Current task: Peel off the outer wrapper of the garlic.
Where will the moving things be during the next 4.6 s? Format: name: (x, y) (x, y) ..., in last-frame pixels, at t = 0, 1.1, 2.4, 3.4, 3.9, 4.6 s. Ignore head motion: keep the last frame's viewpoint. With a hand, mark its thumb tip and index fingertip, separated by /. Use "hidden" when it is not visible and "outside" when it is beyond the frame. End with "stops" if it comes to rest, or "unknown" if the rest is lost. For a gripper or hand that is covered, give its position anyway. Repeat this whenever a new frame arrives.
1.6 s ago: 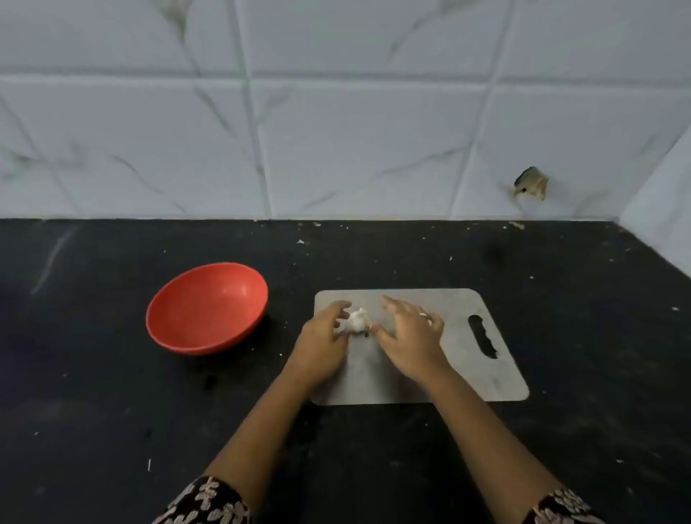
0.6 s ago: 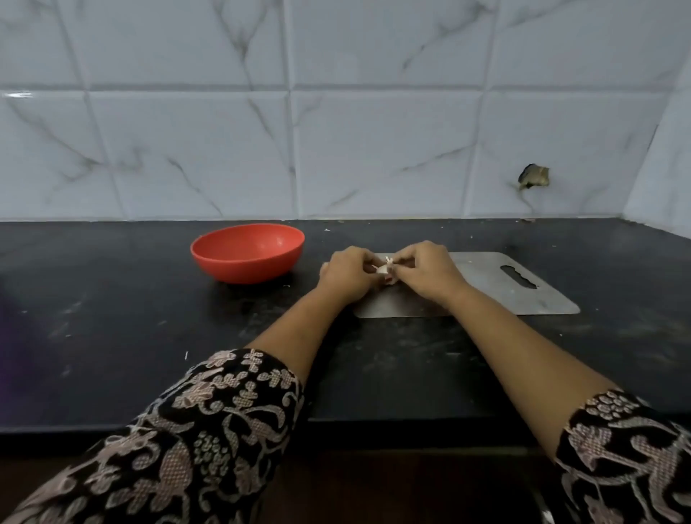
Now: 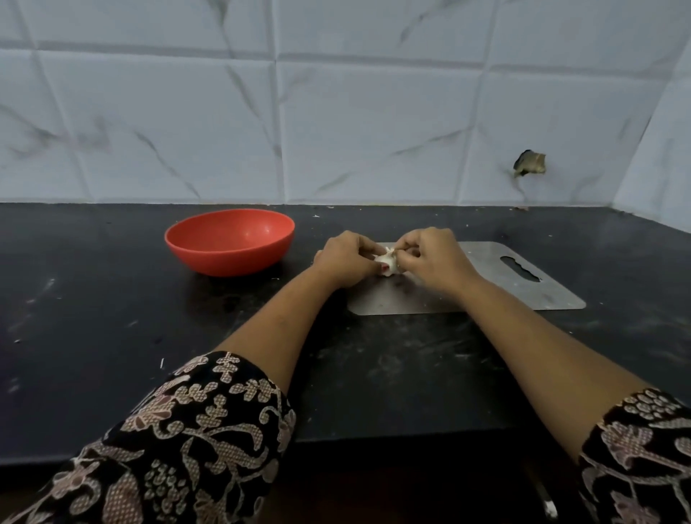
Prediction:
white garlic bulb: (388, 263) (391, 259) (398, 251) (389, 260) (391, 241) (387, 233)
left hand: (386, 266)/(383, 251) (399, 271)/(388, 256) (401, 253)/(400, 252) (392, 258)/(399, 263) (396, 239)/(401, 240) (382, 229)/(394, 226)
right hand: (402, 255)/(391, 260) (400, 252)/(394, 250) (401, 242)/(388, 244) (400, 248)/(388, 251) (410, 231)/(400, 231) (389, 237)/(387, 218)

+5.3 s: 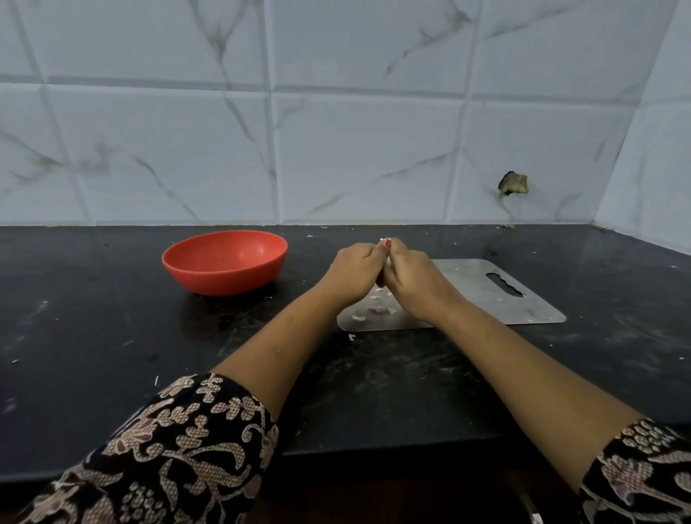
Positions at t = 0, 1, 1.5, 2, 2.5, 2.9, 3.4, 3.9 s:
white garlic bulb: (384, 244) (381, 247) (381, 251) (384, 250) (386, 255) stops
left hand: (385, 235)/(382, 274) (381, 247)/(393, 240) (381, 252)/(389, 236) (389, 263)/(391, 233) (388, 265)/(395, 240) (384, 270)/(380, 254) (382, 263)/(386, 254) (381, 261)/(391, 248)
right hand: (374, 252)/(380, 265) (384, 246)/(375, 248) (390, 249)/(373, 249) (393, 242)/(377, 244) (401, 244)/(386, 248) (391, 257)/(378, 249) (397, 254)/(389, 253) (397, 250)/(393, 250)

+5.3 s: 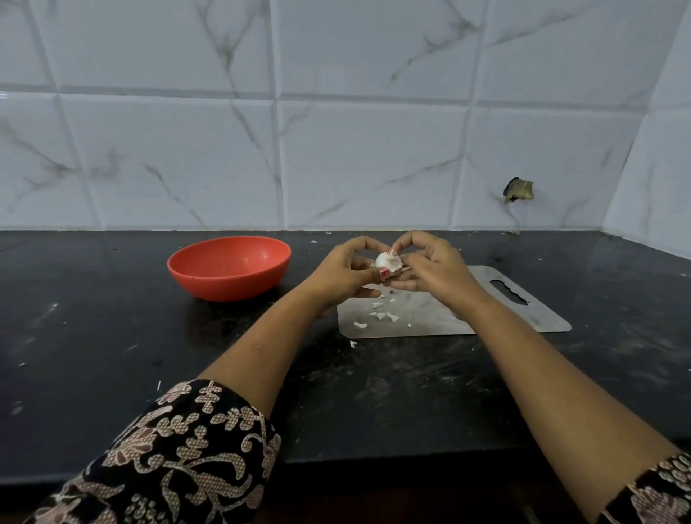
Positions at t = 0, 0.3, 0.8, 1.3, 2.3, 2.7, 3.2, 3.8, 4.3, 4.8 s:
left hand: (389, 272)/(391, 254) (391, 269)/(405, 251) (399, 275)/(407, 250) (396, 281)/(407, 257) (390, 278)/(398, 252) (395, 275)/(404, 256) (390, 280)/(401, 263) (379, 257)/(384, 260) (395, 273)/(398, 257) (392, 279)/(398, 260)
right hand: (403, 257)/(391, 257) (403, 263)/(400, 260) (402, 259)/(399, 258) (408, 264)/(399, 262) (394, 269)/(396, 265) (399, 263)/(395, 263) (388, 272)/(388, 264) (387, 259)/(380, 251) (402, 259)/(389, 249) (395, 265)/(389, 256)

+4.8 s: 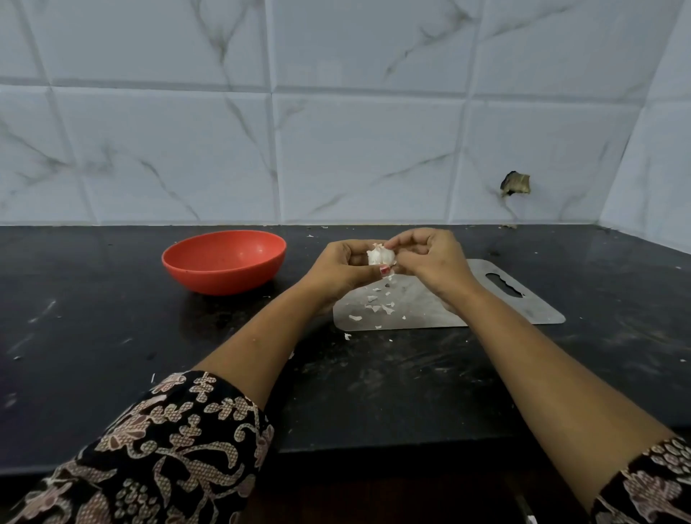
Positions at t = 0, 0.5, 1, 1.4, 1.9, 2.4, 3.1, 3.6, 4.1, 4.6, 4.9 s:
right hand: (390, 258)/(384, 249) (391, 258)/(384, 248) (389, 260)/(387, 255) (396, 259)/(392, 257) (399, 265)/(397, 263) (401, 263)/(396, 261) (397, 260)/(392, 259) (391, 265)/(391, 251) (400, 266)/(396, 261) (395, 257)/(393, 256) (396, 256)/(393, 253)

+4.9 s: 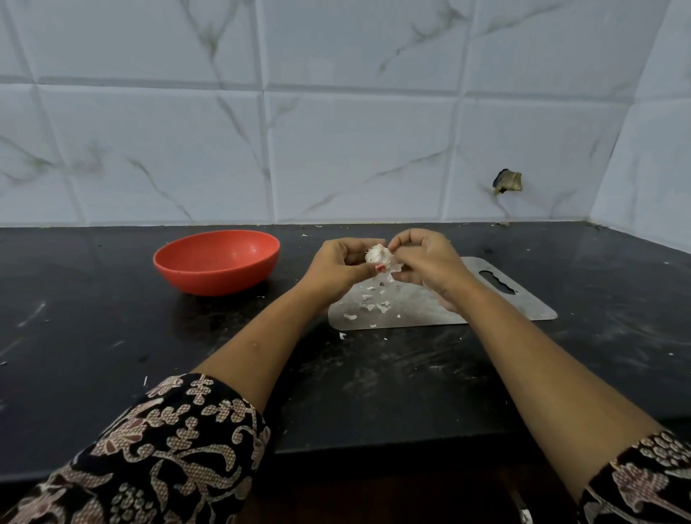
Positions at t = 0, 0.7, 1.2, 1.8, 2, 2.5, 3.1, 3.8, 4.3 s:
left hand: (381, 269)/(385, 246) (382, 270)/(387, 253) (384, 263)/(387, 243) (381, 264)/(384, 241) (381, 268)/(387, 248) (384, 265)/(368, 234) (383, 266)/(373, 235) (391, 277)/(385, 233) (395, 275)/(385, 219)
right hand: (390, 255)/(387, 252) (388, 255)/(387, 255) (393, 253)/(390, 250) (395, 249)/(392, 248) (398, 248)/(392, 249) (381, 249)/(382, 249) (382, 238)/(379, 240) (387, 243)/(385, 252) (380, 242)/(371, 249)

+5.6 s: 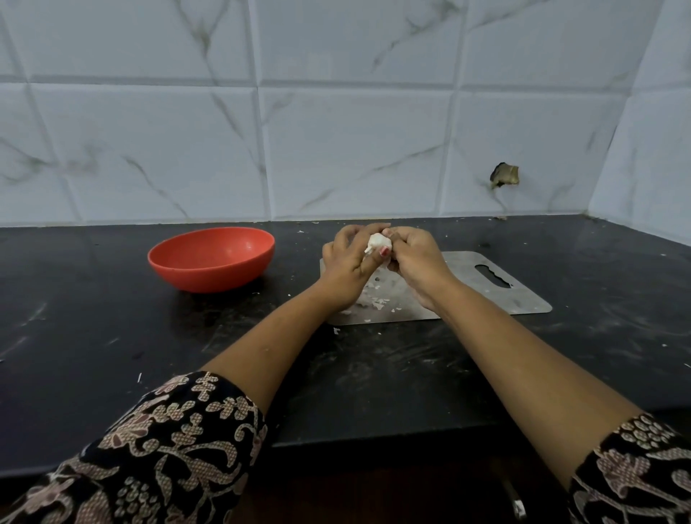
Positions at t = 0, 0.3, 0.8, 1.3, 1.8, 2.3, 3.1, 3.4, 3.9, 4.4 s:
white garlic bulb: (378, 245) (385, 245) (373, 253) (373, 258) (361, 265) (345, 259) (345, 263) (349, 265) (378, 264) (373, 263)
left hand: (384, 244)/(385, 228) (394, 249)/(395, 230) (382, 262)/(370, 245) (386, 267)/(369, 246) (372, 278)/(358, 258) (350, 274)/(345, 252) (350, 274)/(343, 254) (357, 270)/(346, 253) (383, 269)/(371, 256) (379, 265)/(367, 255)
right hand: (385, 230)/(369, 245) (390, 237)/(376, 242) (380, 232)/(367, 239) (378, 247)/(372, 248) (387, 257)/(382, 257) (405, 245)/(381, 251) (391, 279)/(387, 265) (382, 270)/(389, 271) (497, 270)/(498, 287) (458, 267)/(460, 273)

